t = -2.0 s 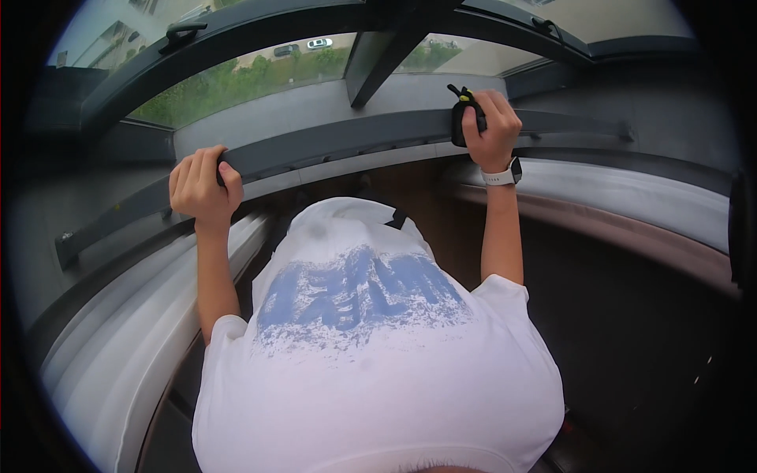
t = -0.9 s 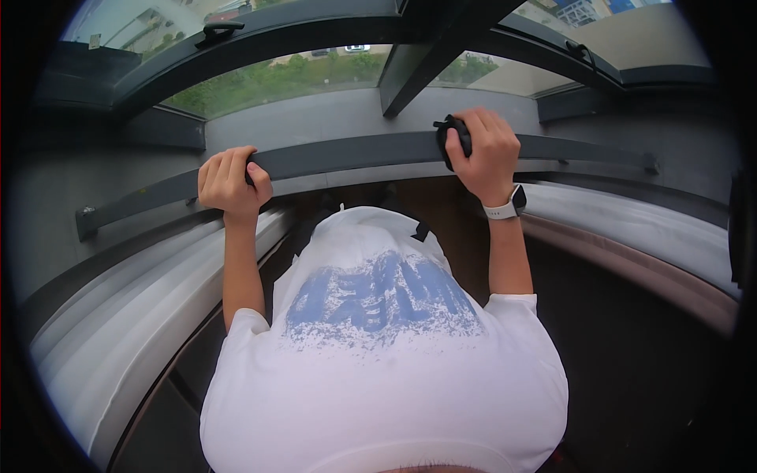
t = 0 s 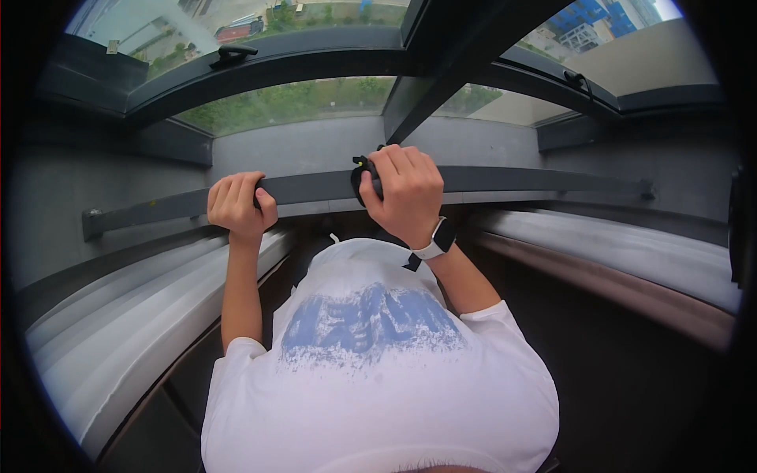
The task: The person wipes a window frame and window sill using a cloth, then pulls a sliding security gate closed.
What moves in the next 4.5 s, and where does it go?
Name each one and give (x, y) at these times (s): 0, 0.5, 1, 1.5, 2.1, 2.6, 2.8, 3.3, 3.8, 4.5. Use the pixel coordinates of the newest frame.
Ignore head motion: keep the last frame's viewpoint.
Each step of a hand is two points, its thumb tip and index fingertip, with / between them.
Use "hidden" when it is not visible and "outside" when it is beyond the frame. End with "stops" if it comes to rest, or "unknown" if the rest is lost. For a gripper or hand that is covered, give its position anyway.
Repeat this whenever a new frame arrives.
black and yellow cloth: (367, 180) (507, 179) (311, 184) (501, 174) (379, 185) (346, 188) (312, 173) (500, 175) (333, 180) (330, 179)
right hand: (374, 172)/(380, 163) (504, 169)/(507, 159) (322, 175)/(331, 167) (502, 159)/(507, 155) (381, 183)/(381, 166) (333, 194)/(343, 166) (294, 194)/(302, 176) (489, 162)/(489, 162) (340, 174)/(346, 174) (332, 181)/(336, 169)

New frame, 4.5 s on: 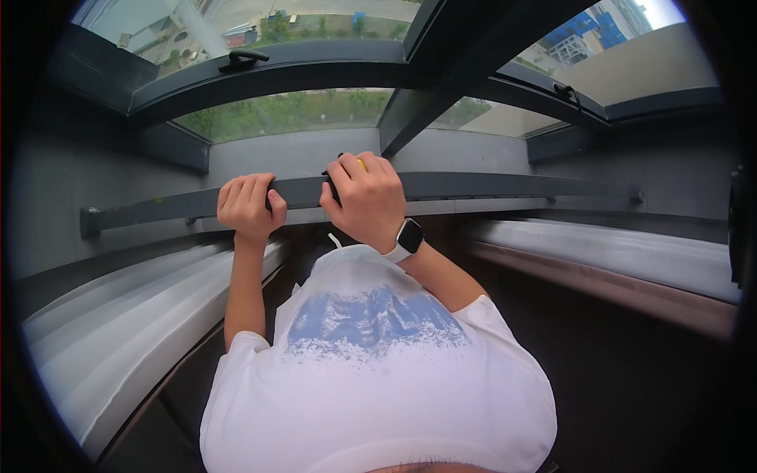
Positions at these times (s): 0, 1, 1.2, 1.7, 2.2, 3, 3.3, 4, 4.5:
black and yellow cloth: (336, 184) (360, 184) (450, 183) (340, 192) (458, 181) (506, 176) (458, 177) (433, 186) (372, 187)
left hand: (268, 189)/(269, 178) (265, 190)/(267, 179) (264, 191)/(265, 181) (305, 221)/(318, 210) outside outside (513, 420)/(501, 425) (233, 193)/(233, 186) (236, 189)/(237, 186)
right hand: (337, 186)/(341, 174) (365, 181)/(371, 175) (450, 171)/(451, 165) (370, 176)/(377, 176) (453, 167)/(454, 164) (514, 164)/(510, 163) (453, 160)/(459, 163) (431, 180)/(431, 167) (366, 185)/(367, 167)

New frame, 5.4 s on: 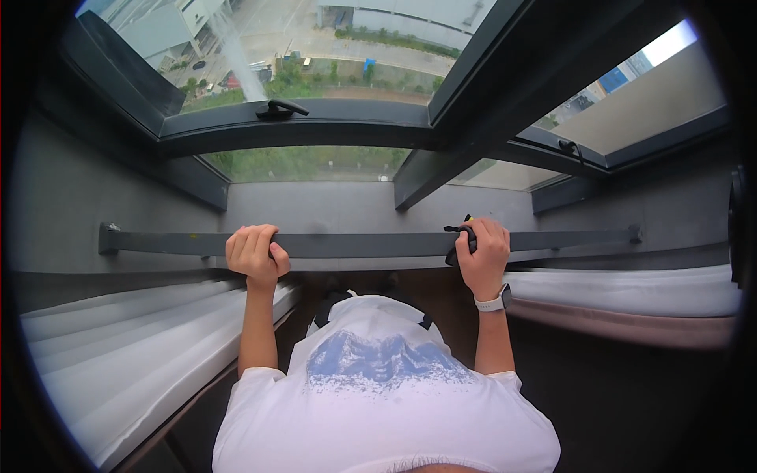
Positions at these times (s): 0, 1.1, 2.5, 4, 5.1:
black and yellow cloth: (464, 242) (379, 241) (437, 238) (323, 242) (371, 246)
right hand: (457, 233)/(461, 229) (379, 235)/(387, 233) (438, 221)/(444, 225) (326, 236)/(340, 235) (368, 237)/(377, 235)

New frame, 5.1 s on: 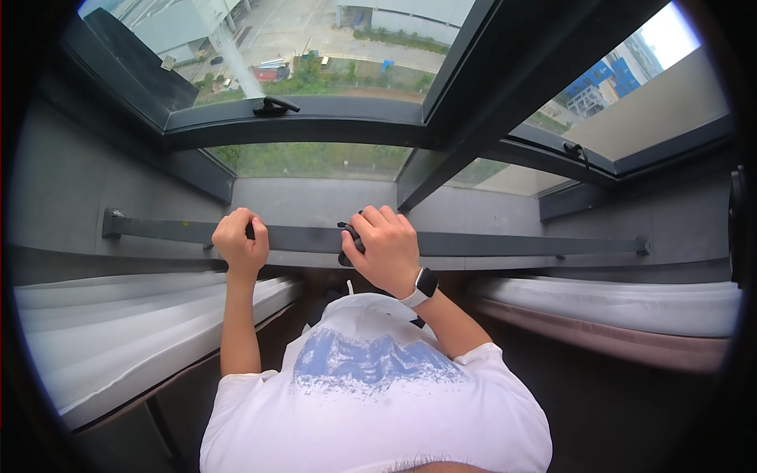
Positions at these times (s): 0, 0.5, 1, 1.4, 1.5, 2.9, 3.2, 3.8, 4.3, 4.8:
black and yellow cloth: (352, 242) (398, 240) (363, 244) (417, 243) (359, 244) (422, 244) (427, 237) (310, 238) (301, 237) (316, 240)
left hand: (255, 220)/(254, 226) (256, 224)/(254, 230) (254, 220)/(254, 227) (251, 226)/(254, 229) (250, 224)/(253, 227) (244, 226)/(249, 228) (248, 224)/(250, 229) (245, 223)/(248, 220) (203, 225)/(208, 221) (208, 220)/(208, 224)
right hand: (349, 234)/(359, 232) (397, 224)/(406, 233) (362, 232)/(373, 233) (421, 221)/(428, 231) (360, 226)/(372, 232) (421, 225)/(429, 234) (426, 220)/(435, 230) (309, 227)/(327, 229) (296, 223)/(313, 227) (316, 220)/(329, 227)

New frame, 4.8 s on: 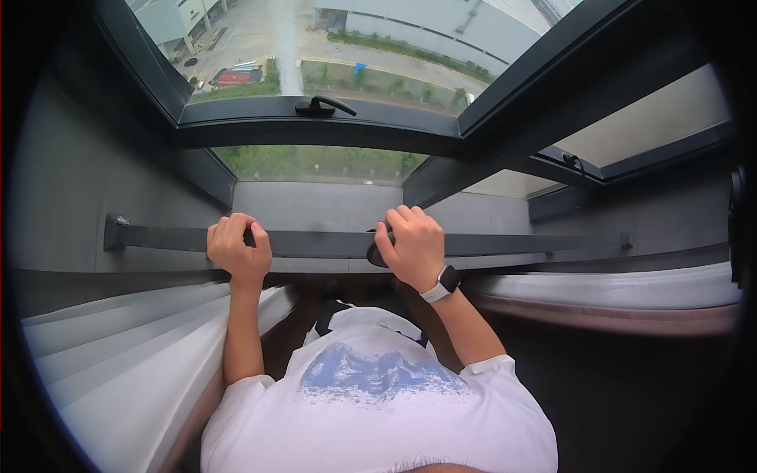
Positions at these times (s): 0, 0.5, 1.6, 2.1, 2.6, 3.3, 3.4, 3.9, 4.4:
black and yellow cloth: (381, 245) (317, 229) (521, 242) (570, 237) (606, 243) (559, 236) (576, 241) (618, 242) (580, 238)
right hand: (381, 226)/(393, 232) (305, 233)/(317, 231) (525, 231)/(527, 234) (567, 239)/(569, 238) (612, 236)/(607, 234) (560, 234)/(561, 235) (582, 234)/(581, 234) (624, 238)/(620, 236) (580, 238)/(581, 242)

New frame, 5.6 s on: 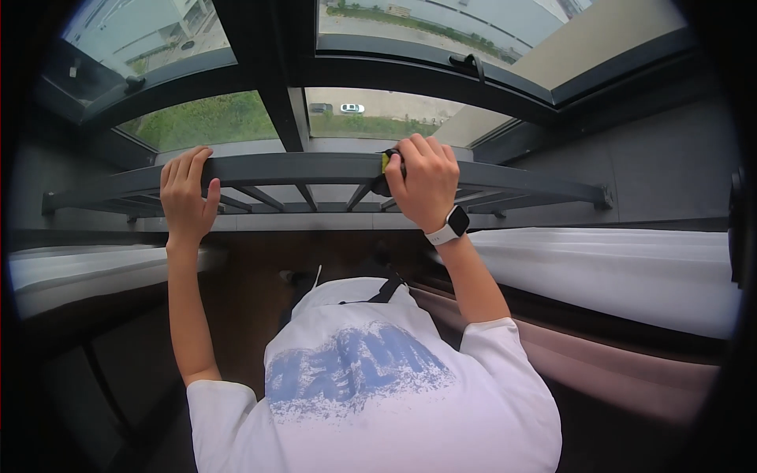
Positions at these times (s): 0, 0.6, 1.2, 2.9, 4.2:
black and yellow cloth: (388, 171) (220, 164) (210, 172) (61, 194) (100, 190)
left hand: (215, 173)/(208, 151) (196, 175)/(191, 148) (137, 195)/(137, 169) (56, 189)/(58, 179) (59, 193)/(63, 184)
right hand: (394, 156)/(401, 157) (219, 149)/(233, 150) (207, 163)/(214, 159) (63, 189)/(71, 185) (96, 175)/(105, 176)

